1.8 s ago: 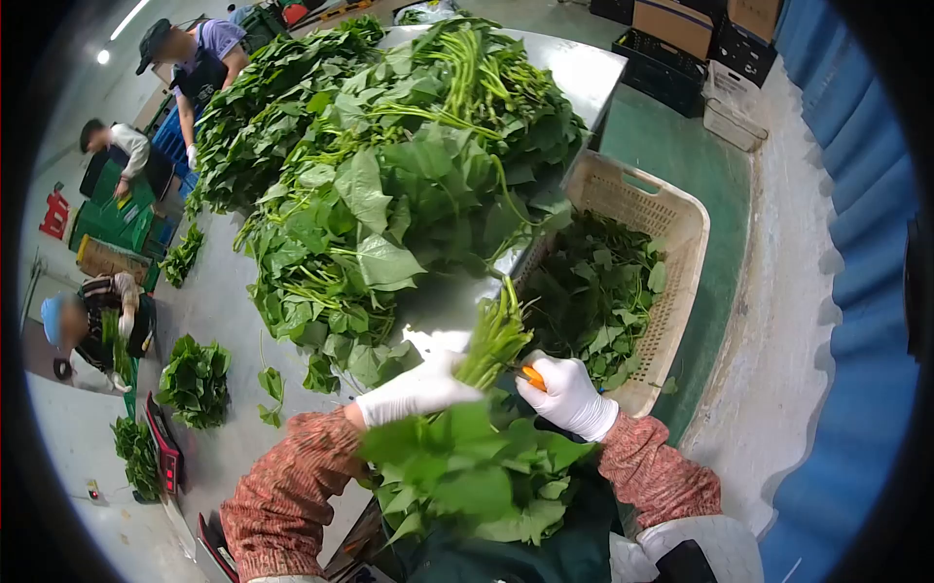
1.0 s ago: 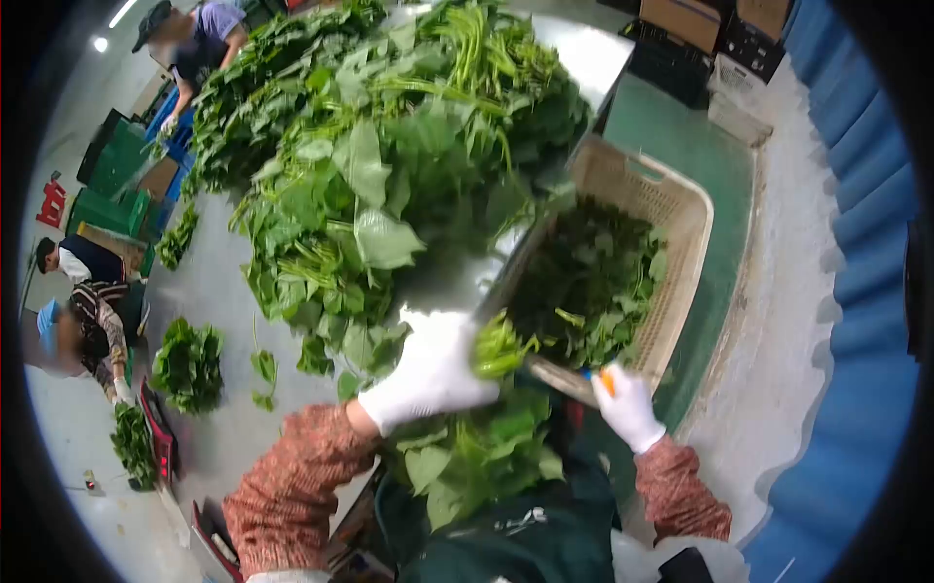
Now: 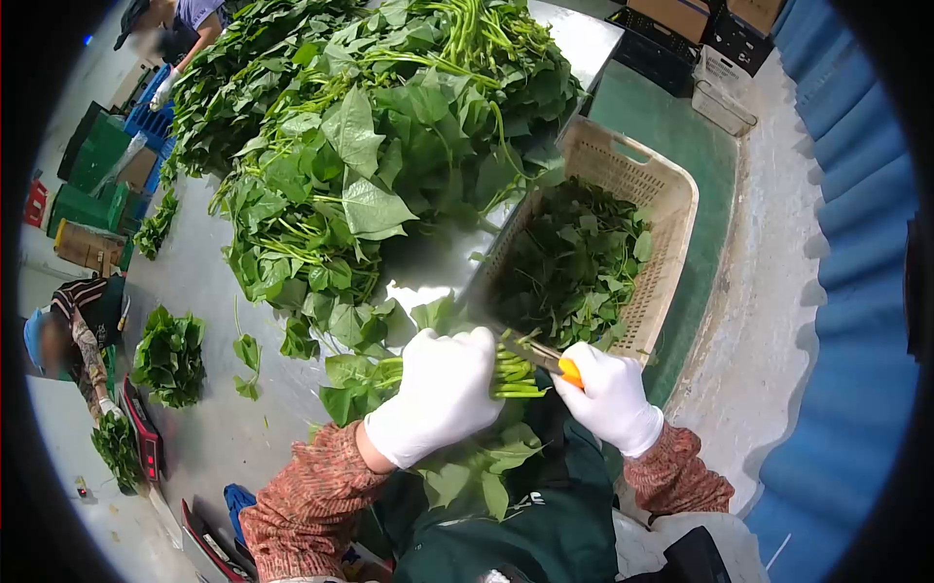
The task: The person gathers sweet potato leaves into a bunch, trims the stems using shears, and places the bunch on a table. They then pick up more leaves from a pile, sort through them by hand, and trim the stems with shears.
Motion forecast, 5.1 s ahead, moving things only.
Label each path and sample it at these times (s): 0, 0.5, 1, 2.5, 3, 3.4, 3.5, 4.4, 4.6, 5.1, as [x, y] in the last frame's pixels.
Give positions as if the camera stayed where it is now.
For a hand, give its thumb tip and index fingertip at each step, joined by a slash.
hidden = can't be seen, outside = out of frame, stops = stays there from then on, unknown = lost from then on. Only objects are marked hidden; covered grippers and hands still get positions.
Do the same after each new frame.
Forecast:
orange utility knife: [566, 369] [566, 400] [552, 341] hidden hidden hidden hidden [480, 289] [466, 325] [595, 358]
bunch of sweet potato leaves: [450, 426] [451, 431] [356, 448] hidden [162, 426] stops
bunch of sweet potato leaves: [169, 357] [169, 357] [169, 357] [169, 357] [169, 357] [163, 353] [161, 352] [149, 343] stops
loose sweet potato leaf sprig: [247, 364] [247, 364] [247, 364] [247, 364] [247, 364] [247, 364] [247, 364] [247, 364] [247, 364] [382, 388]
left hand: [495, 391]/[474, 361] [483, 388]/[458, 354] [344, 397]/[341, 365] unknown
right hand: [557, 377]/[574, 366] [556, 405]/[566, 384] [540, 342]/[551, 342] unknown

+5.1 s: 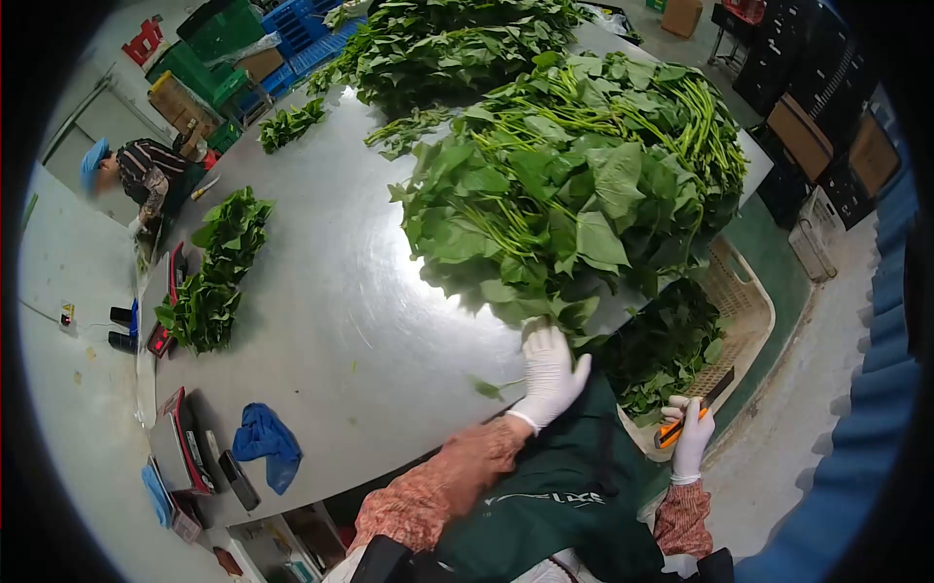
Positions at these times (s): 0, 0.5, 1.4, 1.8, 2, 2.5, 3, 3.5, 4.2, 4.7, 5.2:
orange utility knife: [686, 423] [725, 407] [378, 361] [373, 357] [372, 359] [377, 367] [361, 390] [393, 385] [374, 384] stops
large handful of leafy stems: [671, 109] [671, 109] [671, 109] [676, 107] [680, 101] [638, 16] [519, 151] [537, 148] stops
small bunch of sweet potato leaves: hidden hidden hidden hidden hidden hidden hidden hidden [463, 290] [448, 324] [439, 345]
left hand: [585, 357]/[557, 330] [690, 395]/[683, 343] [401, 403]/[377, 365] [398, 402]/[371, 368] [397, 403]/[371, 369] [399, 404]/[375, 371] [385, 412]/[349, 392] [384, 389]/[355, 364] [527, 308]/[531, 305] [509, 325]/[513, 318] [503, 329]/[507, 318]
right hand: [698, 398]/[684, 401] [735, 393]/[723, 389] [707, 142]/[742, 126] [706, 151]/[743, 131] [719, 147]/[742, 133] [697, 74]/[723, 36] [620, 157]/[628, 111] [735, 160]/[728, 163] [660, 319]/[650, 325] [580, 328]/[581, 332] [530, 333]/[524, 328]

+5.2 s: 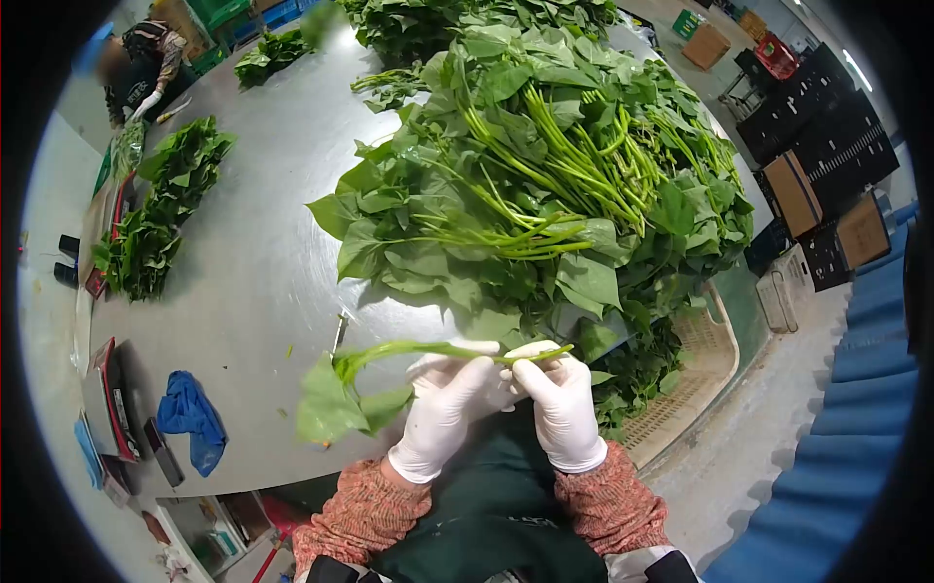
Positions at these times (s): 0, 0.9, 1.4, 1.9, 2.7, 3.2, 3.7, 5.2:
small bunch of sweet potato leaves: [401, 364] [339, 316] [357, 320] [417, 295] [396, 370] [386, 347] [421, 341] [432, 360]
left hand: [488, 361]/[493, 345] [390, 351]/[394, 347] [430, 352]/[428, 348] [480, 362]/[471, 345] [481, 378]/[471, 352] [473, 366]/[461, 351] [491, 367]/[513, 357] [496, 400]/[510, 391]
right hand: [517, 368]/[509, 357] [554, 250]/[556, 242] [540, 324]/[554, 305] [496, 390]/[502, 374] [528, 378]/[530, 372] [708, 342]/[684, 326] [581, 387]/[570, 366] [529, 430]/[527, 413]

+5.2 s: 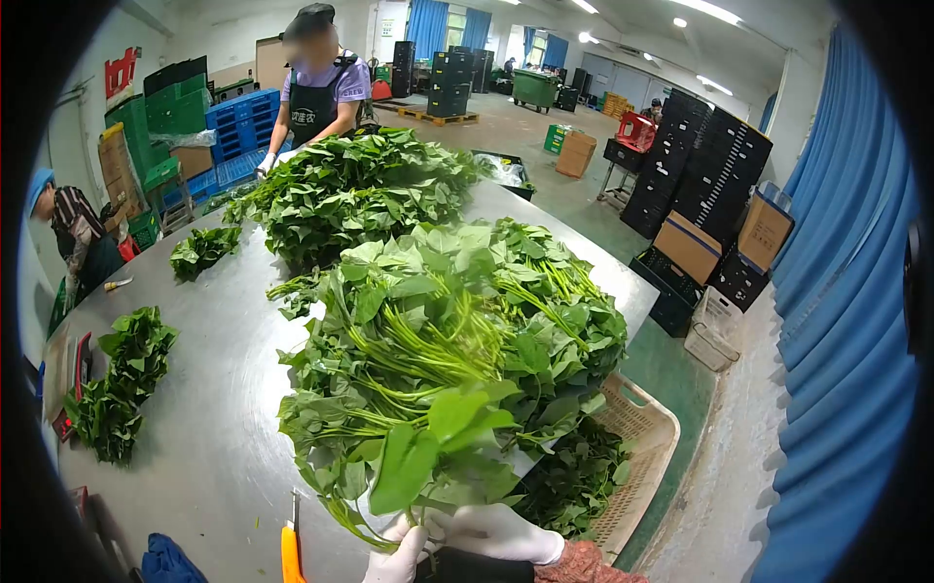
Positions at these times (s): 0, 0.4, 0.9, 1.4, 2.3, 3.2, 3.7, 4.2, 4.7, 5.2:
small bunch of sweet potato leaves: [365, 510] [356, 508] [372, 506] [383, 504] [397, 477] [287, 508] [301, 500] [309, 494] [299, 484] [309, 492]
left hand: [421, 530]/[432, 523] [421, 528]/[425, 516] [422, 523]/[430, 509] [429, 527]/[431, 516] [421, 528]/[421, 507] [333, 506]/[357, 515] [355, 499]/[371, 500] [373, 508]/[378, 502] [359, 501]/[359, 499] [383, 513]/[388, 509]
right hand: [453, 545]/[449, 535] [438, 538]/[439, 523] [434, 540]/[429, 524] [435, 534]/[438, 523] [424, 538]/[418, 525] [446, 434]/[433, 418] [421, 483]/[412, 468] [412, 528]/[413, 518] [433, 513]/[436, 494] [423, 514]/[417, 511]

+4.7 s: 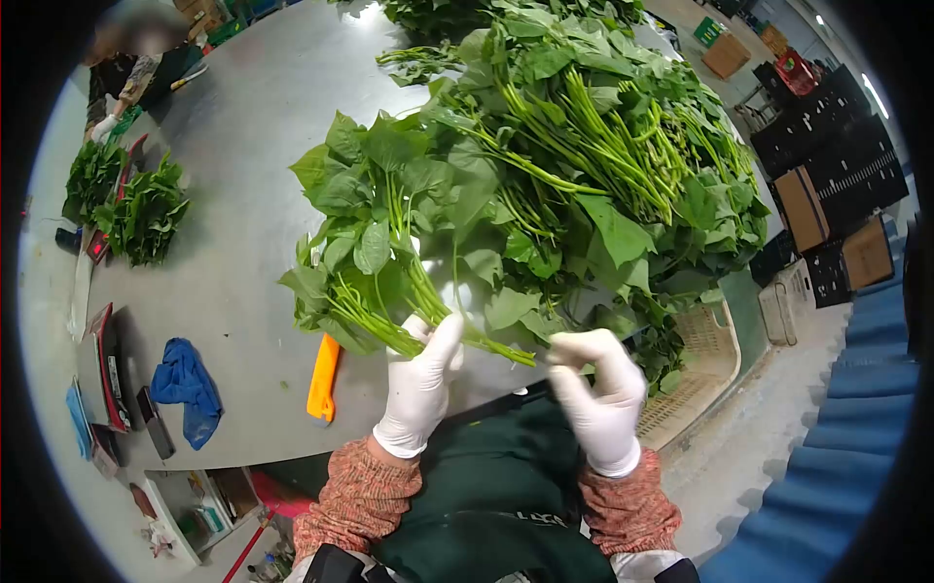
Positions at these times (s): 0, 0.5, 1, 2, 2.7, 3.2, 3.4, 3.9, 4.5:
small bunch of sweet potato leaves: [372, 277] [385, 292] [410, 288] [393, 276] [328, 308] [412, 299] [348, 258] [390, 269] [304, 307]
left hand: [451, 316]/[451, 313] [482, 343]/[487, 337] [476, 358]/[484, 338] [482, 355]/[473, 322] [416, 321]/[433, 329] [470, 357]/[476, 348] [419, 320]/[443, 325] [459, 349]/[478, 360] [412, 317]/[435, 345]
right hand: [556, 362]/[569, 335] [531, 357]/[527, 351] [511, 400]/[503, 392] [545, 349]/[543, 346] [533, 376]/[512, 371] [525, 383]/[528, 367] [699, 350]/[689, 330] [530, 348]/[513, 322] [590, 227]/[586, 207]

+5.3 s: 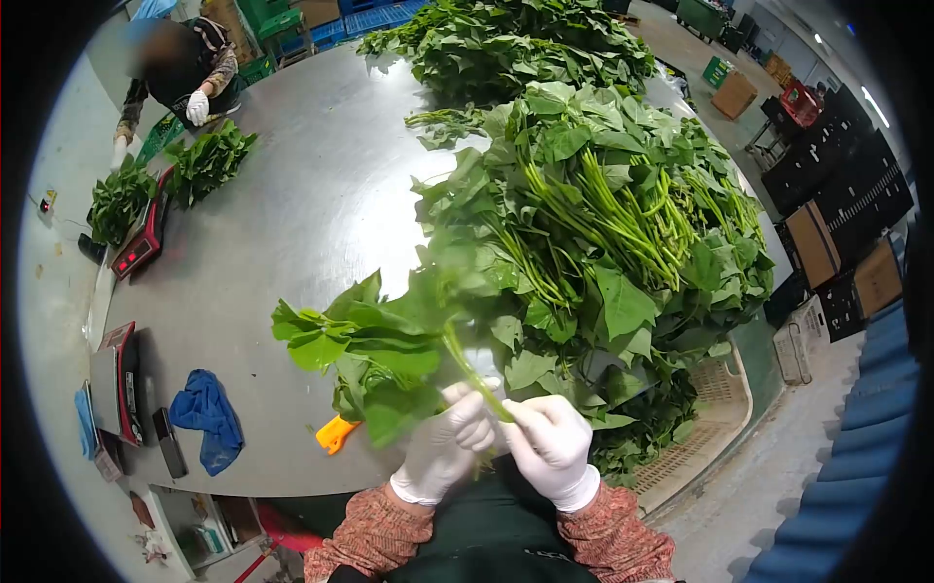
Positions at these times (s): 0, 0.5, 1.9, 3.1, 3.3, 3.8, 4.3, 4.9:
small bunch of sweet potato leaves: [382, 364] [376, 353] [407, 402] [358, 375] [348, 393] [365, 383] [403, 359] [412, 372]
left hand: [469, 390]/[486, 390] [444, 392]/[463, 399] [499, 436]/[507, 411] [459, 407]/[472, 425] [461, 427]/[472, 442] [471, 410]/[494, 406] [498, 391]/[500, 397] [482, 411]/[493, 396]
right hand: [507, 421]/[510, 406] [583, 405]/[579, 400] [521, 422]/[521, 384] [660, 264]/[671, 252] [684, 270]/[685, 258] [662, 343]/[652, 331] [537, 401]/[541, 398] [523, 438]/[519, 426]

